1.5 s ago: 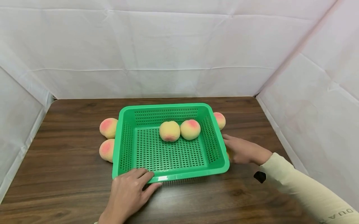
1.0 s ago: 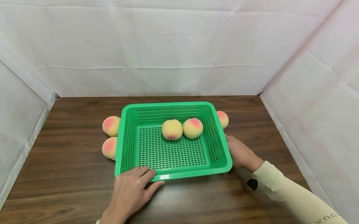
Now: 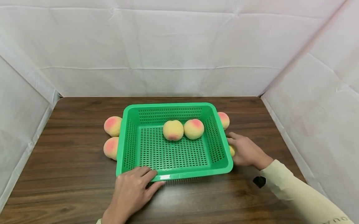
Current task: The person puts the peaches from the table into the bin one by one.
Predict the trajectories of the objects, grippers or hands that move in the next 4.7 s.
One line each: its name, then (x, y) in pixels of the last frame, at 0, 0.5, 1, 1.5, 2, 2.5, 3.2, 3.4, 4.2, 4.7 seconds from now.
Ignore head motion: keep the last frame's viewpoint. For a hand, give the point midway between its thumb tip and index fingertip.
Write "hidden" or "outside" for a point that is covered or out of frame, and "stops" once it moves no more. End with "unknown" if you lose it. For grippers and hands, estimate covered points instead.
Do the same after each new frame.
yellow-pink peach: (231, 151) (238, 149) (242, 145) (244, 142) (240, 140) (232, 137) (212, 139) (208, 142) (190, 145) (171, 146)
right hand: (222, 150) (231, 150) (237, 147) (239, 145) (234, 143) (226, 140) (209, 143) (205, 145) (189, 148) (171, 149)

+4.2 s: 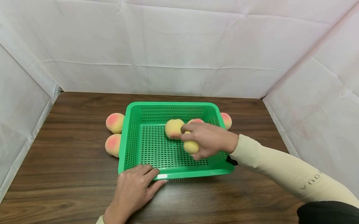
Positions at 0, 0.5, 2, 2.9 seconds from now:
yellow-pink peach: (193, 145) (174, 145) (154, 133) (151, 128)
right hand: (191, 148) (173, 148) (154, 138) (151, 132)

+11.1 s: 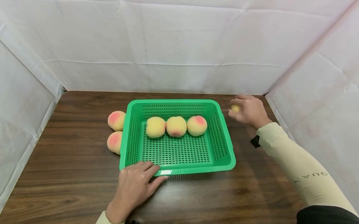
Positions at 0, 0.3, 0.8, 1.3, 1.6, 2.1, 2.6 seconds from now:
yellow-pink peach: (237, 110) (236, 107) (229, 106) (218, 107) (211, 109) (202, 111) (194, 115)
right hand: (231, 108) (229, 106) (222, 106) (211, 106) (205, 109) (196, 112) (187, 115)

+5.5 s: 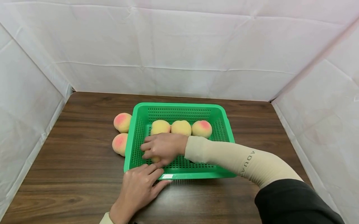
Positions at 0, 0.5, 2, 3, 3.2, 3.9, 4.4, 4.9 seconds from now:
right hand: (150, 162) (151, 163) (148, 160) (150, 152) (153, 152) (177, 142) (197, 138) unknown

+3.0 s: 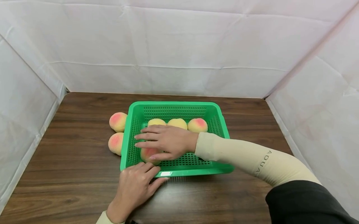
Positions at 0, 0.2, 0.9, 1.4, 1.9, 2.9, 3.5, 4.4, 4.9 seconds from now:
left hand: (165, 175) (164, 174) (165, 175) (166, 175) (166, 174) (161, 168) (122, 142) (129, 139) (130, 139)
right hand: (146, 151) (149, 150) (173, 140) (193, 135) unknown

